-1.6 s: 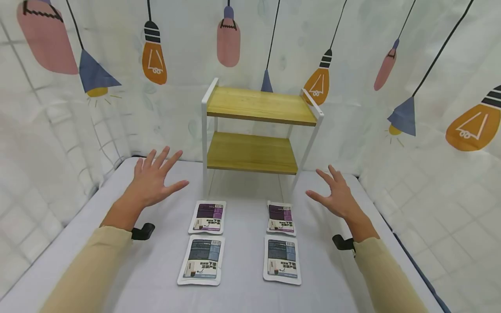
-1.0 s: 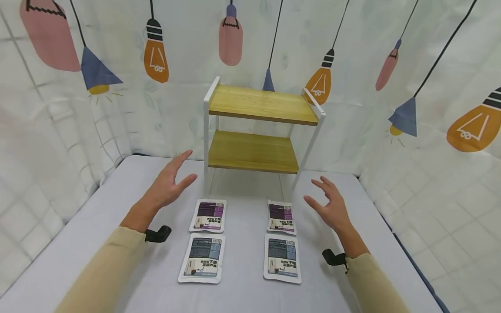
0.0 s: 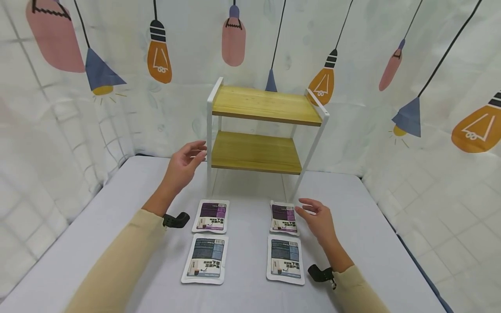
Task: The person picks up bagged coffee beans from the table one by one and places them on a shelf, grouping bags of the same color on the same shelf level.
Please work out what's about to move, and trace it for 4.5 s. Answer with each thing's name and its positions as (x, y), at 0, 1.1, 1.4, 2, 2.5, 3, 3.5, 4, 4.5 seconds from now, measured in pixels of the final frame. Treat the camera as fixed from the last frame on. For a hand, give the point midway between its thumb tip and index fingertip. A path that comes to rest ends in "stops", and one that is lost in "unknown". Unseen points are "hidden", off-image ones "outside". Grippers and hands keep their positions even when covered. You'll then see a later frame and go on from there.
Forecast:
right hand: (292, 206) (281, 214) (280, 215) (276, 218) stops

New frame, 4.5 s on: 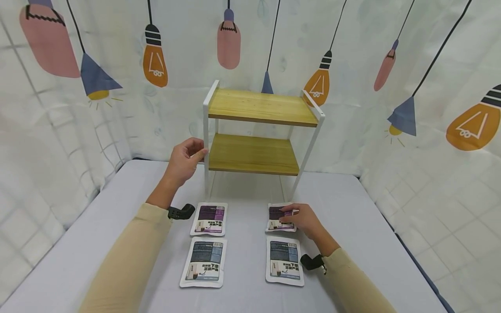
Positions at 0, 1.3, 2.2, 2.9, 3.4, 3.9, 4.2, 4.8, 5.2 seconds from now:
purple and white coffee bag: (282, 217) (280, 214) (280, 212) (281, 211) (282, 208) (282, 205) (282, 202) (283, 196) (283, 192)
right hand: (274, 218) (273, 214) (273, 212) (274, 210) (276, 207) (277, 203) (277, 200) (278, 194) (279, 189)

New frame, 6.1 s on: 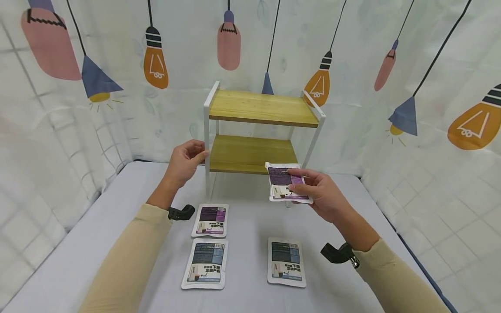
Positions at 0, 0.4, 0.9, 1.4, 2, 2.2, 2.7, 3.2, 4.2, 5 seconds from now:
purple and white coffee bag: (287, 183) (288, 178) (290, 169) (293, 160) (297, 149) (297, 146) (298, 138) (297, 130) (294, 124) (293, 122)
right hand: (282, 179) (283, 174) (285, 165) (288, 156) (292, 145) (292, 141) (293, 132) (292, 125) (289, 118) (288, 117)

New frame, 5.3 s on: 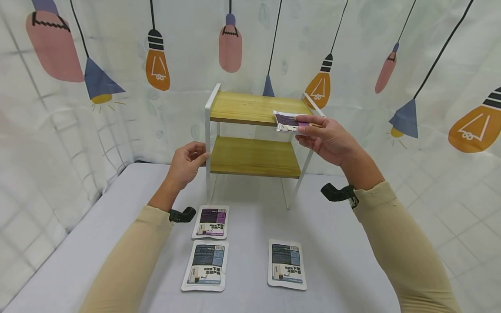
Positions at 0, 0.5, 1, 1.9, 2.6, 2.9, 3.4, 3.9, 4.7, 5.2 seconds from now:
purple and white coffee bag: (294, 122) (294, 122) (295, 120) (294, 117) (291, 114) (290, 113) (291, 112) stops

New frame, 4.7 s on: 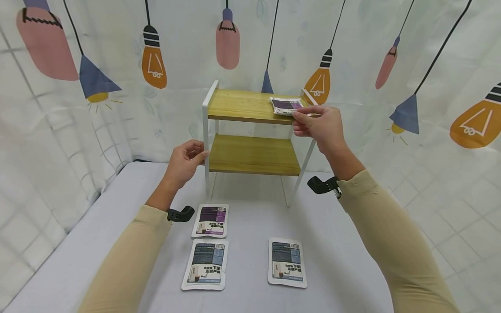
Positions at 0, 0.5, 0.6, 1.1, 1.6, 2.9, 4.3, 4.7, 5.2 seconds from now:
right hand: (288, 111) (287, 110) (288, 110) (296, 118) (291, 158) (283, 235) (281, 260) stops

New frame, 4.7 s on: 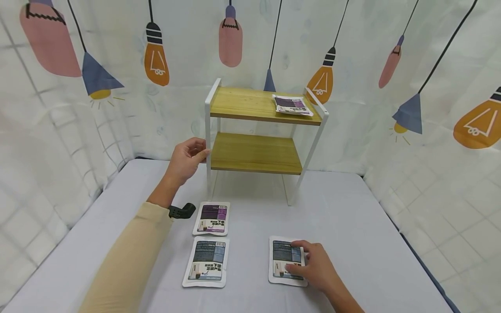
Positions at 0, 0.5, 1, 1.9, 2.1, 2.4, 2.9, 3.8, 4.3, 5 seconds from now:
right hand: (281, 260) (282, 260) (281, 260) (279, 262) (279, 261) (279, 260) (281, 260) (245, 224) (225, 213) (209, 211)

